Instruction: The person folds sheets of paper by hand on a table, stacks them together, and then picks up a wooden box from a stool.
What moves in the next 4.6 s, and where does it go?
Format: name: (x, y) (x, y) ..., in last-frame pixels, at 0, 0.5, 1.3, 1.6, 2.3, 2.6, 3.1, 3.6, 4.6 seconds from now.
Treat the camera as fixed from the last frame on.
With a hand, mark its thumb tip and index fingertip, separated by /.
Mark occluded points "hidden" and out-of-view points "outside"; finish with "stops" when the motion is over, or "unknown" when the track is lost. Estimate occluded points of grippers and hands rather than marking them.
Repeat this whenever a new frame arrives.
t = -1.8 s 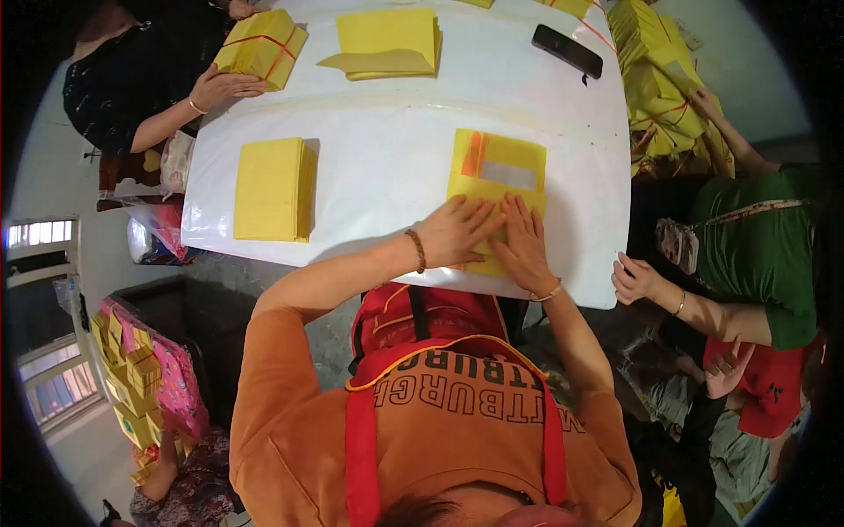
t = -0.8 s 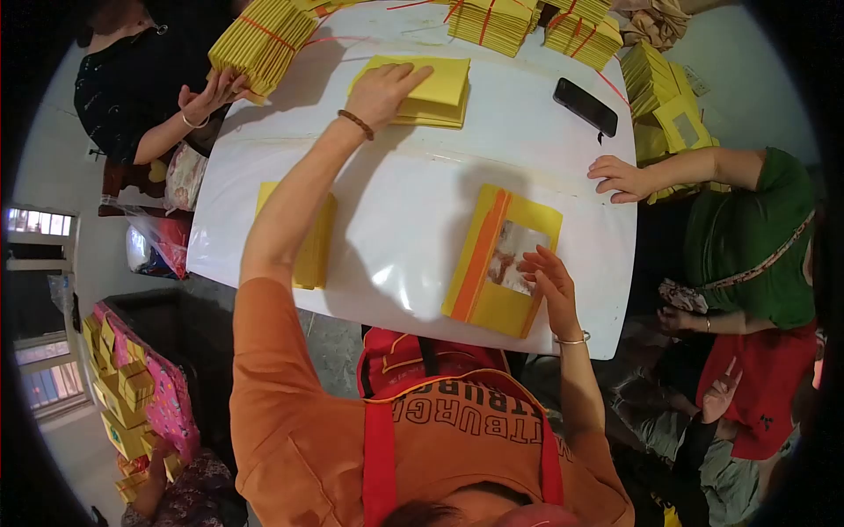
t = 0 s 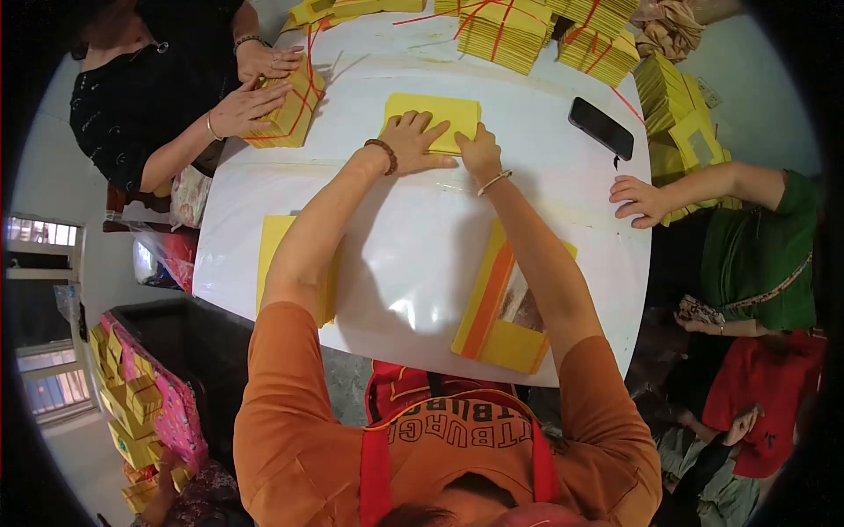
stack of folded yellow paper: (433, 124) (432, 126) (450, 132) (451, 131) (481, 88) (468, 93) (507, 124) (471, 147) (421, 117)
left hand: (435, 154)/(443, 122) (412, 122)/(393, 125) (430, 160)/(430, 131) (433, 148)/(430, 123) (381, 93)/(392, 72) (433, 103)/(433, 86) (474, 135)/(466, 107) (425, 124)/(423, 80) (387, 103)/(363, 80)
right hand: (455, 135)/(472, 130) (457, 139)/(470, 125) (468, 162)/(480, 130) (472, 142)/(475, 117) (492, 100)/(498, 90) (508, 125)/(527, 94) (505, 140)/(540, 87) (472, 164)/(474, 112) (432, 158)/(438, 131)

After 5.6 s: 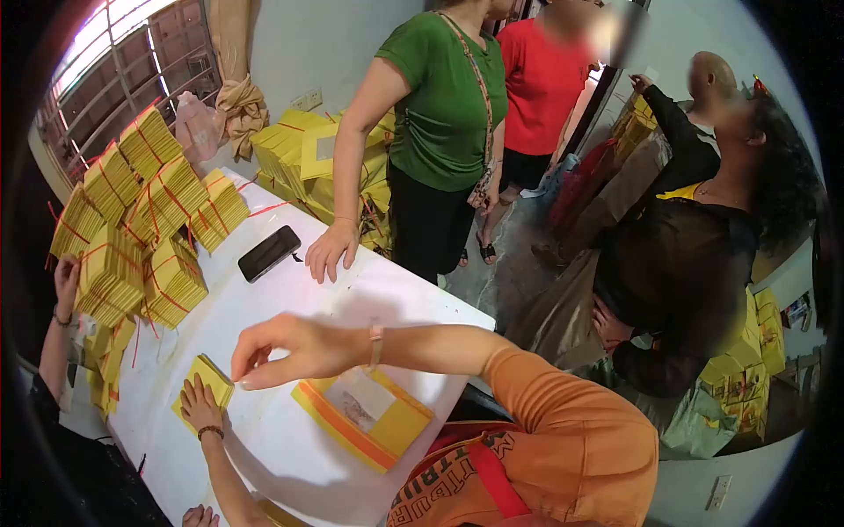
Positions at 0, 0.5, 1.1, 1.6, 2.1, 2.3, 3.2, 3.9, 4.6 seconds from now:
left hand: (206, 389)/(194, 376) (203, 378)/(191, 370) (315, 390)/(307, 373) (381, 430)/(378, 416) (383, 460)/(376, 448) (357, 459)/(332, 452) (420, 446)/(396, 425) (408, 445)/(385, 429) (408, 440)/(389, 425)

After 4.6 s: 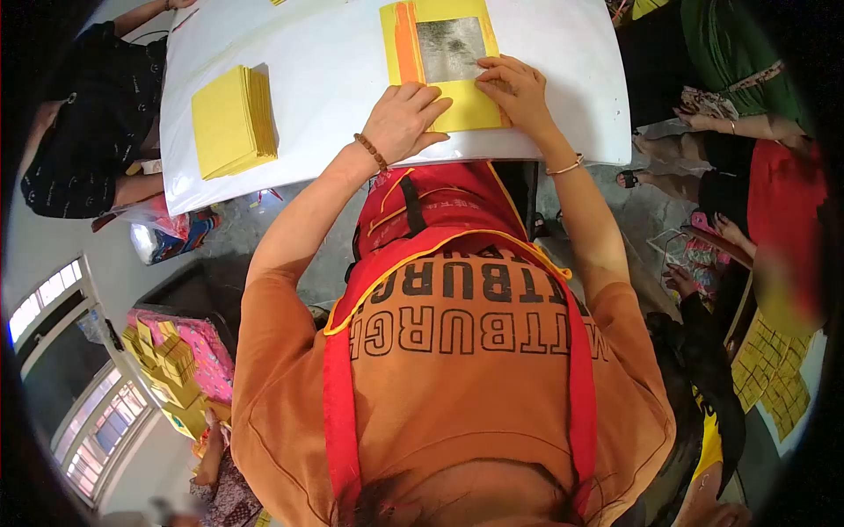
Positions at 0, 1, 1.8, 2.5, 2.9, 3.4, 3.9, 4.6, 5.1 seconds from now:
left hand: (442, 136)/(447, 102) (426, 99)/(426, 102) (422, 91)/(424, 96) (417, 93)/(426, 98) (418, 107)/(430, 88) (391, 102)/(424, 85) (406, 82)/(404, 94) (404, 71)/(379, 53) (466, 98)/(471, 61)
right hand: (481, 86)/(482, 80) (490, 123)/(478, 84) (490, 115)/(476, 79) (493, 101)/(477, 76) (491, 92)/(476, 76) (499, 100)/(481, 84) (488, 91)/(489, 93) (486, 66)/(504, 59) (479, 61)/(499, 44)

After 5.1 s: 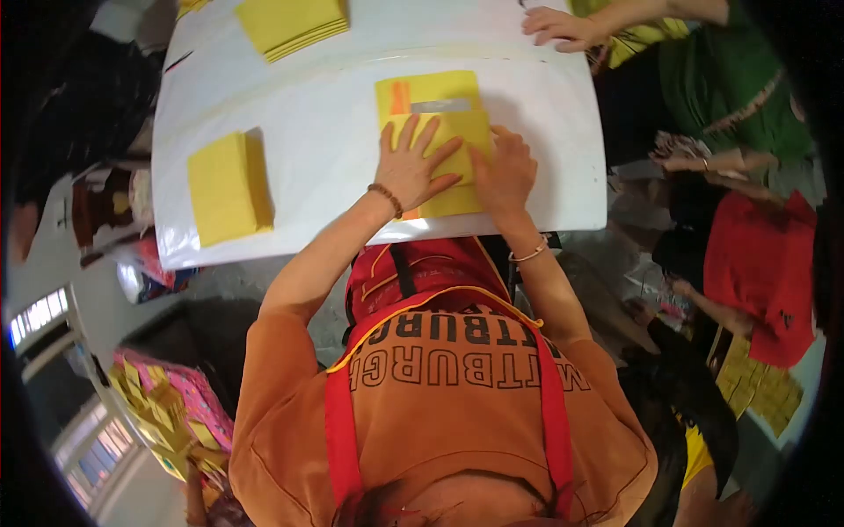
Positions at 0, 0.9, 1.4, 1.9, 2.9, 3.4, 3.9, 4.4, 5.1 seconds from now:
yellow foil paper sheet: (438, 148) (442, 150) (416, 123) (294, 11) (293, 6) hidden hidden hidden hidden
left hand: (457, 179)/(462, 142) (429, 191)/(428, 137) (405, 146)/(420, 115) (287, 30)/(306, 1) (308, 43)/(307, 2) (429, 225)/(438, 187) (417, 192)/(419, 187) (413, 179)/(415, 181) (417, 223)/(440, 198)
right hand: (470, 142)/(489, 124) (430, 160)/(438, 118) (502, 111)/(493, 85) (479, 184)/(500, 150) (482, 180)/(497, 148) (476, 168)/(469, 157) (491, 153)/(470, 154) (469, 182)/(471, 152) (472, 184)/(471, 154)

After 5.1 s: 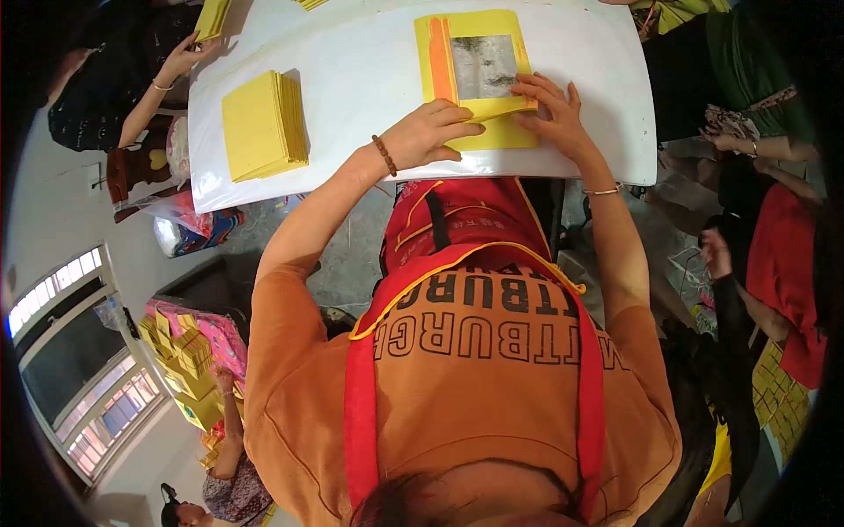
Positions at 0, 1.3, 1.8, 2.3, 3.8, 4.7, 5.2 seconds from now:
yellow foil paper sheet: (476, 76) (476, 89) (477, 80) (477, 79) (472, 79) outside outside
left hand: (457, 157)/(481, 131) (446, 133)/(453, 119) (437, 84)/(430, 100) (482, 83)/(468, 48) (468, 105)/(482, 68) outside outside
right hand: (515, 121)/(514, 92) (519, 123)/(514, 110) (514, 81)/(536, 61) (515, 83)/(534, 69) (489, 81)/(487, 52) (544, 117)/(551, 95) (543, 117)/(549, 95)

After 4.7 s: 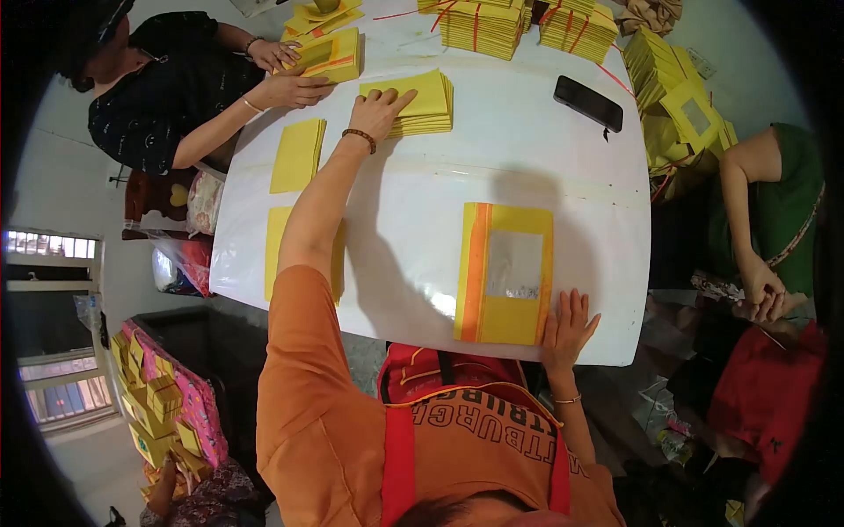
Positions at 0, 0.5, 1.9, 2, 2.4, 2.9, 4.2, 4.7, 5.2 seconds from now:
left hand: (389, 107)/(412, 90) (437, 138)/(415, 93) (484, 348)/(502, 323) (483, 340)/(499, 321) (479, 305)/(477, 307) (482, 342)/(503, 332) (482, 315)/(484, 309) (476, 312)/(478, 313) (485, 351)/(493, 306)
right hand: (553, 315)/(564, 294) (553, 316)/(563, 295) (535, 300)/(536, 286) (536, 298)/(536, 285) (540, 306)/(536, 286) (536, 309)/(536, 286) (538, 317)/(544, 284) (534, 313)/(544, 280) (538, 309)/(543, 288)

